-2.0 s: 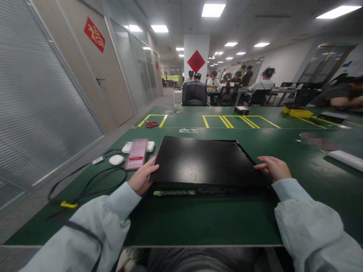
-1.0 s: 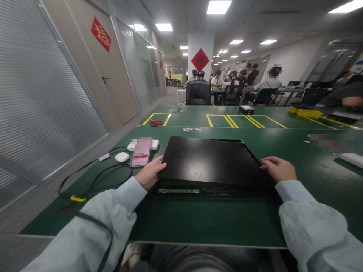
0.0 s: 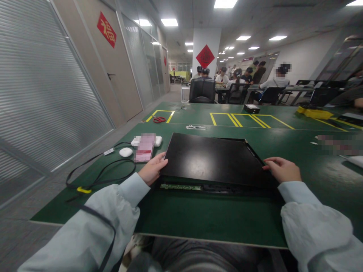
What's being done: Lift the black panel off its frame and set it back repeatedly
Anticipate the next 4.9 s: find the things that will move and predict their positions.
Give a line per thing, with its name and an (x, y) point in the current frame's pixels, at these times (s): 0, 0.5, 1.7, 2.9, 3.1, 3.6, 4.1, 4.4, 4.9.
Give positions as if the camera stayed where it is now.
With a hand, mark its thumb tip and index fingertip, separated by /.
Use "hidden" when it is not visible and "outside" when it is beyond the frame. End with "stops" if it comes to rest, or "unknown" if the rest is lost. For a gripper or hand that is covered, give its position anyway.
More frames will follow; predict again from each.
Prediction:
left hand: (174, 162)/(174, 150) (174, 162)/(175, 150) (173, 160)/(176, 151) (171, 164)/(177, 147) (171, 164)/(176, 148) (172, 164)/(175, 149) (171, 161)/(172, 152) (171, 166)/(171, 158) (173, 170)/(171, 162)

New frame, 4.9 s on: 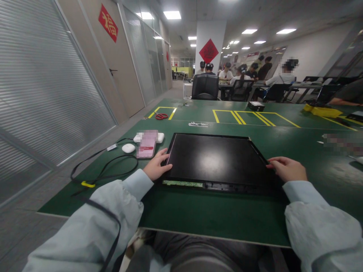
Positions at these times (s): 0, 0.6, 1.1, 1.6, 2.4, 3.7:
left hand: (176, 167)/(173, 159) (176, 168)/(173, 160) (174, 168)/(173, 159) (170, 166)/(172, 155) (170, 165)/(172, 154) (170, 157)/(167, 149)
right hand: (272, 162)/(268, 162) (272, 162)/(268, 162) (272, 162)/(268, 162) (271, 162)/(267, 162) (271, 162)/(268, 161) (262, 165)/(258, 162)

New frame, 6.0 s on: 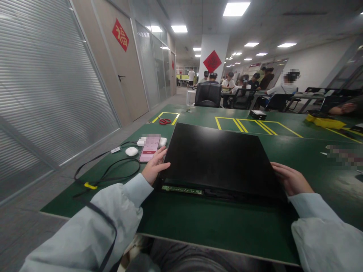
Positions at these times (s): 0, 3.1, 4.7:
left hand: (171, 164)/(172, 150) (180, 194)/(184, 179) (170, 160)/(173, 155)

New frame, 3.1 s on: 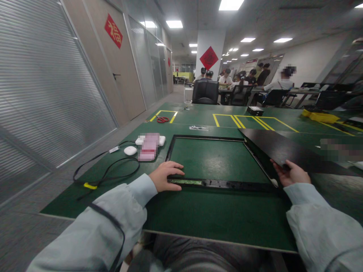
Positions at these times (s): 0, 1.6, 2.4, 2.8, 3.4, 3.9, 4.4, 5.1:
black flat panel: hidden (222, 154) (213, 151) (212, 153) (209, 152) (206, 150) (208, 155) (210, 153)
left hand: (180, 190)/(184, 176) (169, 158)/(173, 153) (169, 160)/(173, 151) (172, 160)/(173, 151) (170, 157)/(170, 150) (162, 149)/(162, 146) (169, 155)/(171, 148) (170, 159)/(173, 147)

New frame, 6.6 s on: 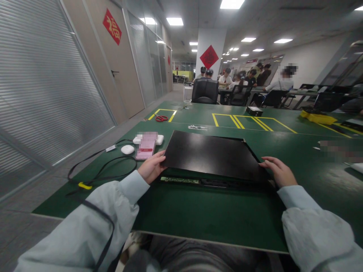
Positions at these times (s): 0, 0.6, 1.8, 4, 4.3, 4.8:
right hand: (264, 160)/(262, 160) (258, 164)/(257, 161) (258, 165)/(256, 162) stops

